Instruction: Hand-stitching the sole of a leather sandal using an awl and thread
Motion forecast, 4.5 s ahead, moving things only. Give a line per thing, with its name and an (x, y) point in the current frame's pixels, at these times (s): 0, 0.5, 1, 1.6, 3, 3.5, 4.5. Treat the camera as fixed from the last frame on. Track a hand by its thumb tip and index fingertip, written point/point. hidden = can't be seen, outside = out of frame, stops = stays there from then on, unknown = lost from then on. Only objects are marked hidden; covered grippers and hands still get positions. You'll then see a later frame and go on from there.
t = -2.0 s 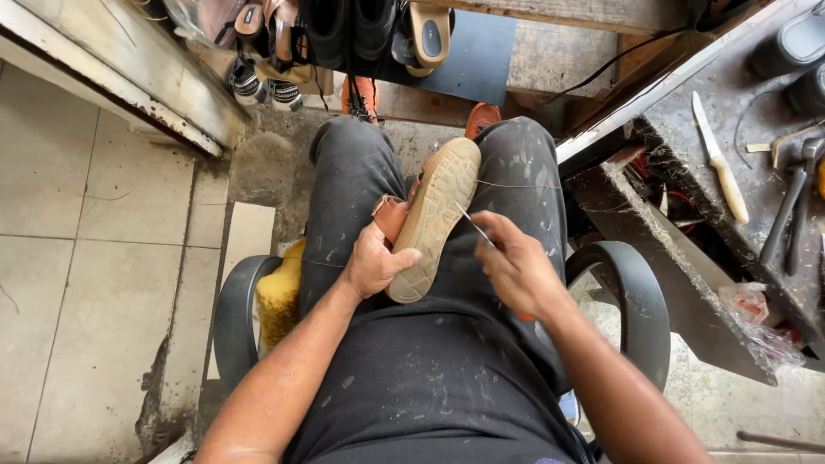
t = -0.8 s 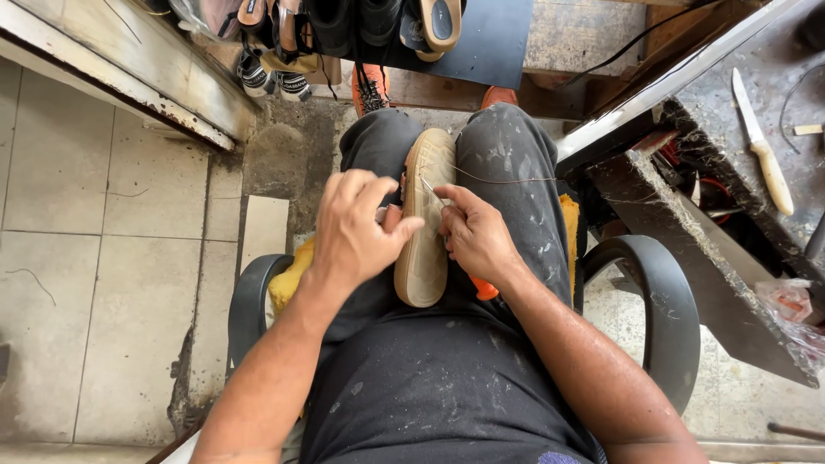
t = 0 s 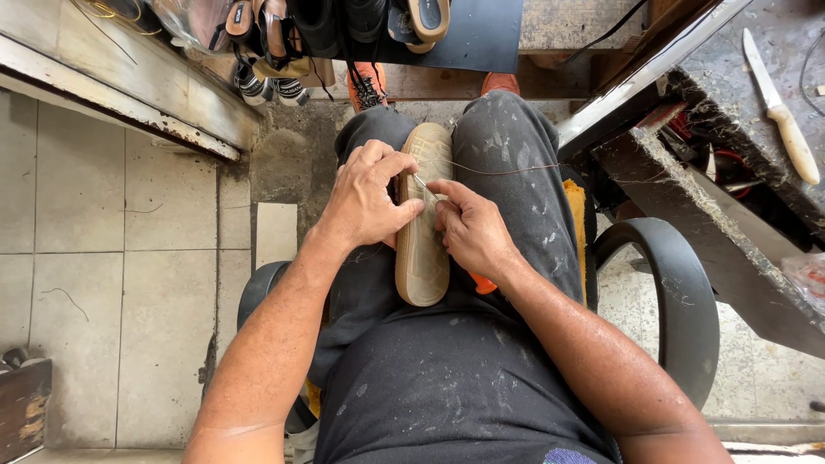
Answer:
orange-handled stitching awl: (462, 247) (461, 248) (461, 247) (459, 246) (515, 307) stops
thin brown stitching thread: (485, 173) (485, 173) (485, 173) (485, 173) (437, 181) (446, 169) (495, 193)
left hand: (417, 204)/(414, 172) (416, 206)/(413, 175) (415, 206)/(411, 180) (420, 209)/(415, 176) (427, 212)/(390, 153) (427, 211)/(394, 157) (413, 278)/(386, 283)
right hand: (442, 206)/(428, 192) (441, 207)/(429, 193) (439, 204)/(424, 190) (438, 203)/(424, 189) (443, 191)/(444, 168) (490, 153)/(517, 152) (550, 208)/(574, 190)

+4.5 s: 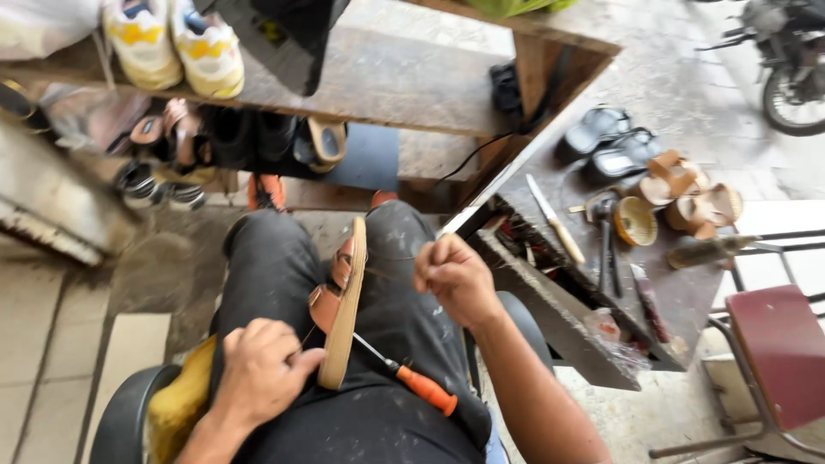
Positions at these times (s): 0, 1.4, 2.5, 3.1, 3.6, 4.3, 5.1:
brown leather sandal with tan sole: (342, 300) (335, 303) (339, 306) (339, 306) (341, 299) (366, 282) (370, 286)
orange-handled stitching awl: (411, 379) (411, 379) (411, 379) (411, 379) (420, 383) (405, 329) (433, 326)
thin brown stitching thread: (393, 262) (396, 279) (389, 270) (380, 270) (413, 273) stops
left hand: (322, 356)/(295, 365) (349, 305)/(319, 294) outside outside (342, 273)/(331, 251) (354, 288)/(340, 250) (370, 308)/(361, 240)
right hand: (431, 277)/(445, 265) (438, 283)/(427, 286) (492, 285)/(488, 301) (490, 269)/(478, 265) (419, 387)/(434, 385) (408, 335)/(404, 308) (440, 321)/(424, 308)

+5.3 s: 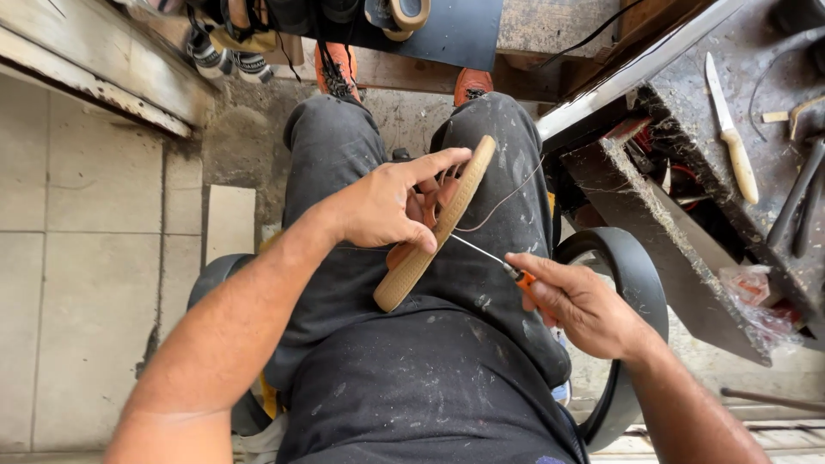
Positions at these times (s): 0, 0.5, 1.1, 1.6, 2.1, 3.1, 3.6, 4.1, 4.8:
brown leather sandal with tan sole: (437, 223) (430, 216) (427, 216) (425, 213) (425, 214) (423, 212) (425, 216) (425, 228) (422, 224)
orange-handled stitching awl: (525, 280) (510, 268) (498, 261) (487, 257) (480, 254) (476, 257) (492, 248) (498, 253) (496, 264)
thin brown stitching thread: (496, 209) (496, 209) (496, 209) (496, 209) (496, 209) (496, 209) (496, 209) (495, 190) (496, 188)
left hand: (434, 251)/(465, 150) (423, 244)/(468, 161) (418, 252)/(466, 163) (416, 246)/(463, 161) (415, 248)/(464, 163) (417, 241)/(452, 181) (430, 250)/(437, 148) (434, 251)/(419, 166) (420, 218)/(402, 147)
right hand: (537, 284)/(510, 257) (519, 275)/(490, 251) (489, 273)/(463, 237) (472, 266)/(448, 231) (466, 263)/(445, 230) (460, 261)/(439, 223) (475, 257)/(454, 226) (479, 250)/(457, 223) (458, 245)/(441, 211)

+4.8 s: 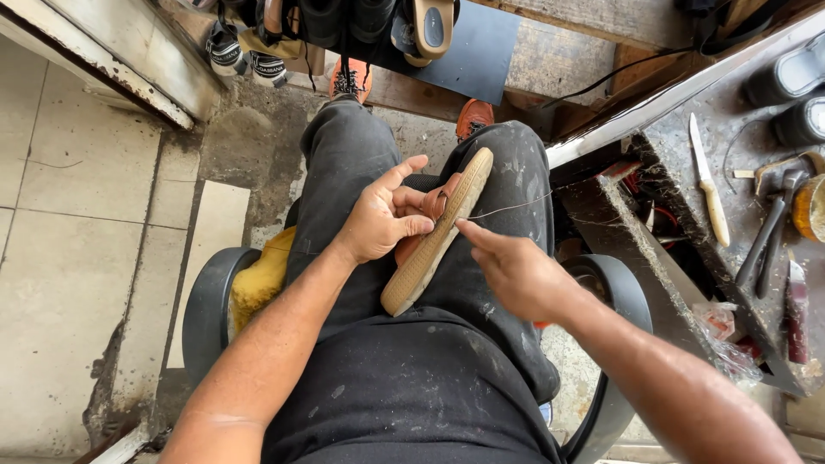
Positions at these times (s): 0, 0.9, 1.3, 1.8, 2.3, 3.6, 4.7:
brown leather sandal with tan sole: (438, 232) (484, 256) (493, 247) (488, 250) (491, 248) (438, 249) (443, 234)
orange-handled stitching awl: (508, 273) (542, 251) (548, 272) (546, 274) (542, 279) (576, 259) (468, 329)
thin brown stitching thread: (505, 208) (432, 229) (364, 241) (418, 261) (356, 262) (488, 224) (496, 205)
left hand: (434, 227)/(423, 160) (456, 242)/(436, 161) (309, 250)/(315, 250) (375, 237)/(389, 270) (494, 266)/(485, 256) (455, 262)/(410, 232) (443, 249)/(416, 217)
right hand: (472, 253)/(457, 221) (521, 232)/(519, 243) (535, 235)/(527, 242) (534, 239)/(527, 250) (521, 242)/(521, 251) (469, 237)/(524, 247) (454, 333)/(457, 320)

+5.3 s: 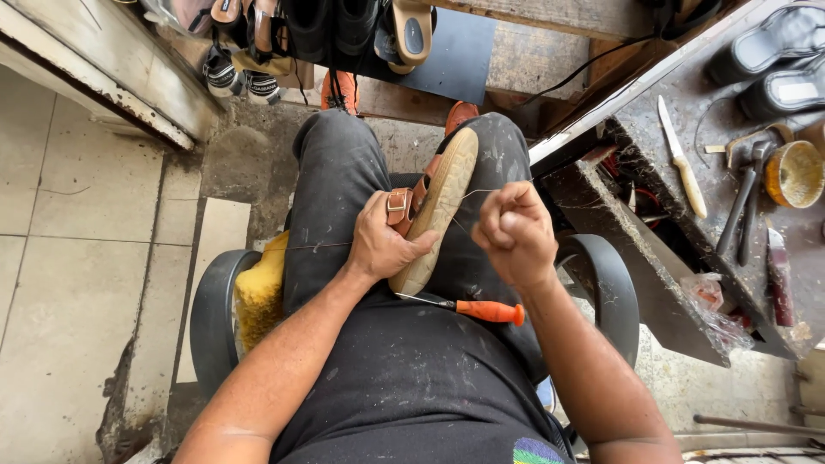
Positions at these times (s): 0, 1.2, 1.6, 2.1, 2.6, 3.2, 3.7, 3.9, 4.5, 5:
orange-handled stitching awl: (470, 308) (470, 308) (470, 308) (470, 308) (470, 308) (469, 303) (499, 260) (482, 241) (479, 253) (548, 250)
thin brown stitching thread: (474, 200) (472, 191) (476, 202) (382, 206) (434, 197) (492, 186) stops
left hand: (435, 235)/(404, 207) (413, 231)/(368, 189) (258, 218)/(241, 220) outside (401, 238)/(349, 169) (445, 207)/(434, 163) (425, 207)/(427, 174) (424, 209)/(426, 176) (418, 221)/(423, 176) (392, 170)/(420, 180)
right hand: (503, 222)/(505, 198) (570, 210)/(560, 223) (583, 257)/(582, 274) (562, 263)/(559, 287) (467, 341)/(466, 350) (491, 315)/(485, 293) (519, 280)/(507, 254) (491, 261)/(487, 234) (490, 267)/(482, 245) (556, 274)/(548, 248)

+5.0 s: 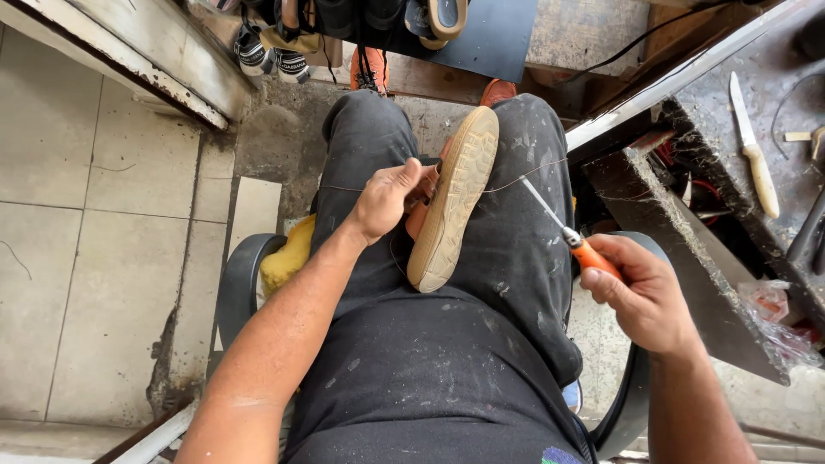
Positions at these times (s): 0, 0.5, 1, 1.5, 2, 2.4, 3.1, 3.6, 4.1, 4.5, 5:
brown leather sandal with tan sole: (451, 198) (451, 196) (451, 196) (468, 207) (462, 205) (458, 202) (470, 212) (460, 210) (460, 207) stops
orange-handled stitching awl: (581, 250) (513, 250) (514, 249) (548, 266) (545, 261) (533, 254) (529, 260) (530, 259) (521, 252) (513, 248) (508, 240)
left hand: (414, 161)/(445, 170) (447, 204)/(441, 189) (448, 203)/(449, 188) (461, 228)/(466, 203) (456, 236)/(474, 195) (452, 230)/(470, 194) (429, 233)/(389, 151) (455, 230)/(430, 160) (459, 220)/(442, 150) (450, 212)/(443, 140) (448, 215)/(440, 142)
right hand: (590, 278)/(582, 247) (516, 267)/(514, 236) (520, 259)/(514, 233) (564, 278)/(545, 244) (563, 274)/(539, 246) (559, 263)/(527, 233) (545, 276)/(526, 245) (541, 267)/(526, 241) (524, 258)/(513, 226) (515, 241)/(496, 223) (499, 239)/(489, 214)

